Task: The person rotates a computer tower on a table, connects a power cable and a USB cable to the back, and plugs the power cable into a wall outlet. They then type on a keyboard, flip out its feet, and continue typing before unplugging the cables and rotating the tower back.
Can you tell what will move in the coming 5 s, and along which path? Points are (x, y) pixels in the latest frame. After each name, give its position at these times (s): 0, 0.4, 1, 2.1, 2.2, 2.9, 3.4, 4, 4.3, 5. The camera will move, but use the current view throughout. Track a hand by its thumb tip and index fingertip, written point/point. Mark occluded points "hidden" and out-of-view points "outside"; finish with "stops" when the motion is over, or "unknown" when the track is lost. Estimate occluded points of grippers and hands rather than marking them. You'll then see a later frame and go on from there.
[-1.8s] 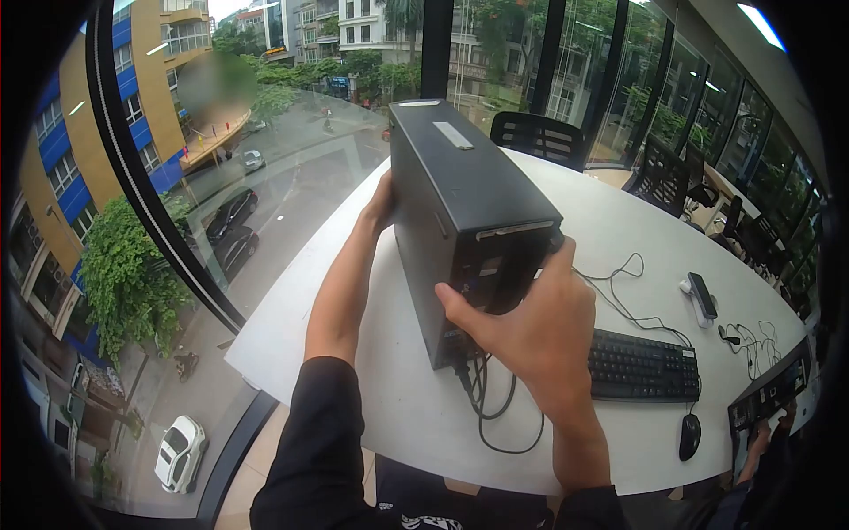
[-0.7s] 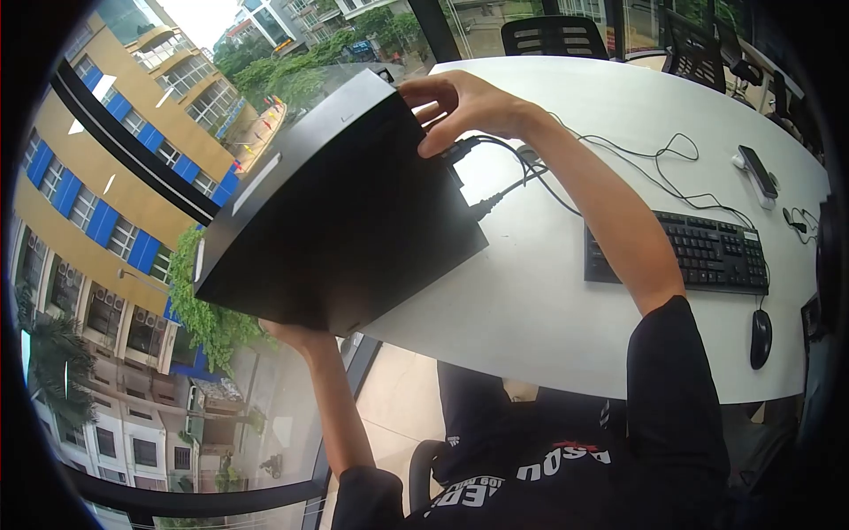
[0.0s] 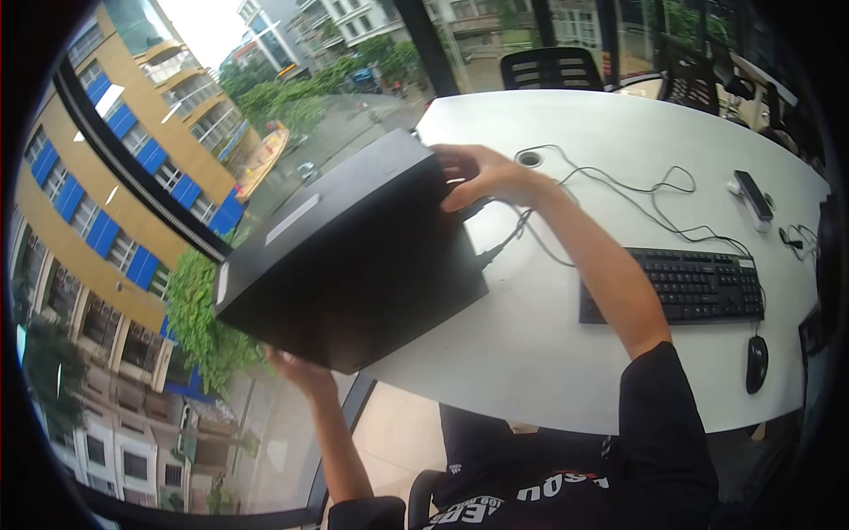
black computer tower: (352, 258) (360, 256) (381, 270) (441, 240) (436, 244) (409, 239) (404, 243) stops
left hand: (264, 342)/(278, 318) (293, 352)/(283, 319) (371, 392)/(318, 366) (489, 331)/(387, 339) (482, 343)/(388, 338) (464, 369)/(437, 340) (560, 401)/(568, 376) (636, 324)/(644, 285) (630, 320)/(637, 280) (631, 330)/(639, 288)
right hand: (445, 205)/(419, 159) (449, 217)/(456, 176) (470, 147)/(466, 164) (464, 107)/(452, 124) (466, 129)/(460, 129) (490, 381)/(497, 319) (656, 331)/(678, 281) (660, 328)/(679, 288) (650, 323)/(670, 285) (652, 328)/(670, 286)

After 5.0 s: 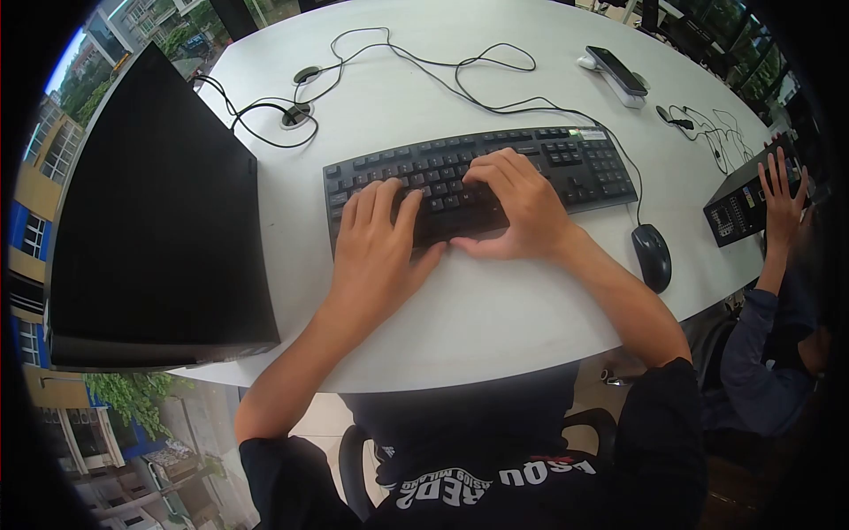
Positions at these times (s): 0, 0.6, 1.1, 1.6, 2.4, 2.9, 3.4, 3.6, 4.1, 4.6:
left hand: (430, 244)/(419, 189) (438, 245)/(417, 201) (430, 247)/(419, 200) (86, 418)/(54, 403) (64, 368)/(45, 332) (62, 369)/(44, 336) (61, 373)/(43, 336) (61, 372)/(43, 335) (56, 367)/(40, 327) (58, 368)/(40, 326)
right hand: (462, 235)/(472, 176) (465, 231)/(457, 188) (461, 237)/(454, 189) (461, 235)/(449, 179) (467, 235)/(453, 184) (469, 235)/(453, 183) (470, 234)/(452, 183) (470, 232)/(457, 164) (461, 238)/(454, 190) (449, 237)/(463, 174)

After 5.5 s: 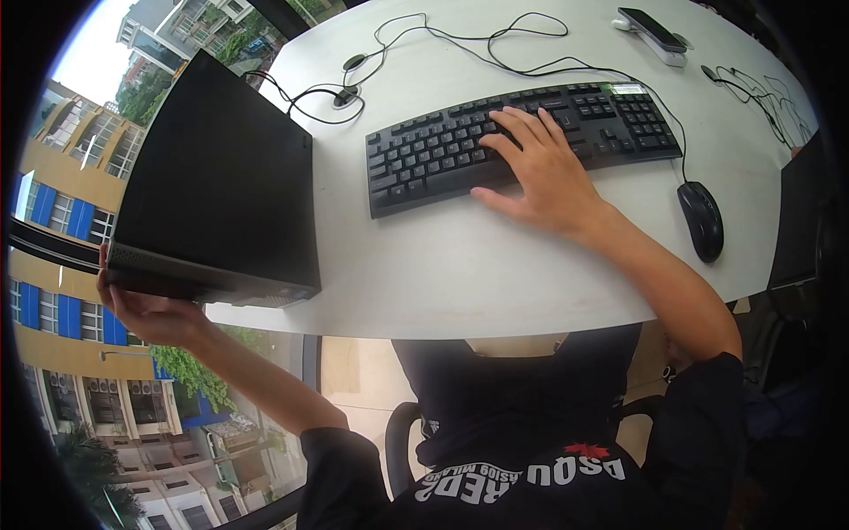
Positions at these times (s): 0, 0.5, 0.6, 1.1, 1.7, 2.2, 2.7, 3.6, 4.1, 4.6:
left hand: (112, 296)/(101, 263) (111, 297)/(99, 265) (111, 297)/(99, 265) (113, 293)/(100, 266) (115, 293)/(101, 265) (423, 196)/(395, 146) (473, 181)/(454, 140) (471, 186)/(456, 148) (463, 180)/(451, 148) (460, 179)/(447, 147)
right hand: (482, 190)/(489, 131) (483, 192)/(487, 130) (483, 191)/(488, 131) (489, 190)/(488, 134) (489, 190)/(486, 130) (485, 191)/(496, 102) (492, 189)/(486, 121) (488, 191)/(485, 140) (480, 189)/(485, 135) (479, 190)/(481, 129)

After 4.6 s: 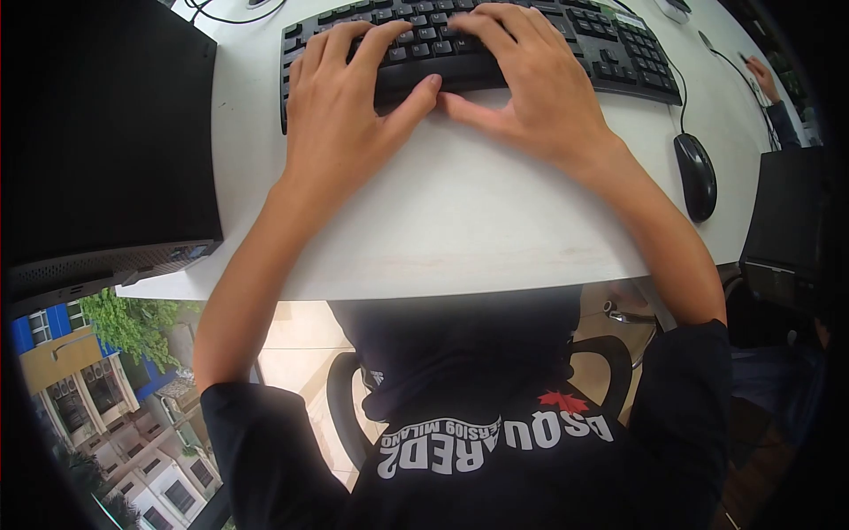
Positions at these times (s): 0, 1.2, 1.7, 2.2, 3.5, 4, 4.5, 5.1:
left hand: (423, 81)/(408, 36) (421, 75)/(410, 35) (420, 92)/(417, 54) (417, 105)/(421, 60) (416, 113)/(384, 59) (420, 130)/(387, 74) (406, 49)/(330, 10) (404, 25)/(370, 18)
right hand: (450, 98)/(465, 17) (451, 97)/(466, 34) (459, 93)/(478, 59) (453, 95)/(477, 60) (458, 102)/(481, 56) (466, 108)/(484, 54) (452, 111)/(475, 18) (446, 114)/(473, 10)

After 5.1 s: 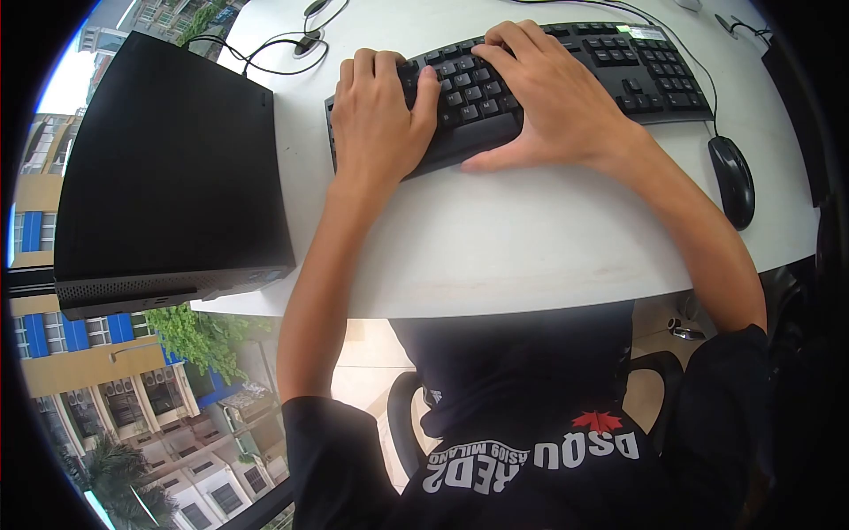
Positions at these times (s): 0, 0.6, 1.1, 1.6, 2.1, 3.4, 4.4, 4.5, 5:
black keyboard: (517, 90) (516, 87) (515, 84) (518, 83) (520, 84) (534, 85) (547, 93) stops
left hand: (429, 73)/(399, 68) (426, 73)/(398, 63) (426, 75)/(391, 60) (425, 70)/(394, 59) (421, 71)/(393, 58) (302, 103)/(315, 88) (329, 102)/(319, 129) (324, 108)/(316, 122) (333, 130)/(331, 119)
right hand: (478, 150)/(485, 49) (473, 154)/(497, 54) (472, 161)/(498, 47) (473, 162)/(499, 47) (478, 150)/(490, 44) (479, 151)/(506, 62) (481, 155)/(513, 77) stops

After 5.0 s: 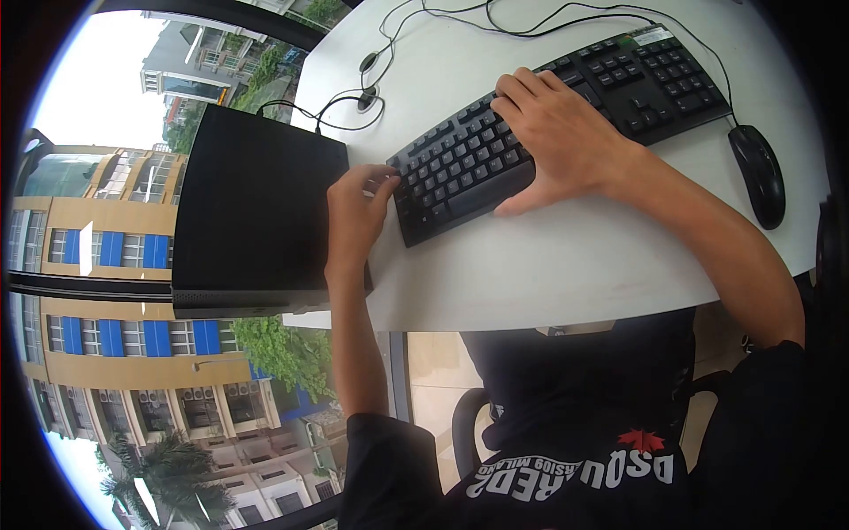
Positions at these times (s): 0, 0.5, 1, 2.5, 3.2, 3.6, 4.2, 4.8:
left hand: (393, 179)/(391, 170) (401, 175)/(399, 166) (399, 170)/(398, 166) (407, 191)/(395, 214) (418, 206)/(394, 212) (416, 203)/(398, 211) (415, 201)/(397, 211) (416, 225)/(399, 219)
right hand: (505, 191)/(523, 119) (506, 194)/(517, 116) (508, 197)/(524, 117) (505, 190)/(509, 110) (504, 189)/(512, 111) (504, 189)/(514, 114) (503, 190)/(514, 118) (505, 190)/(509, 109)

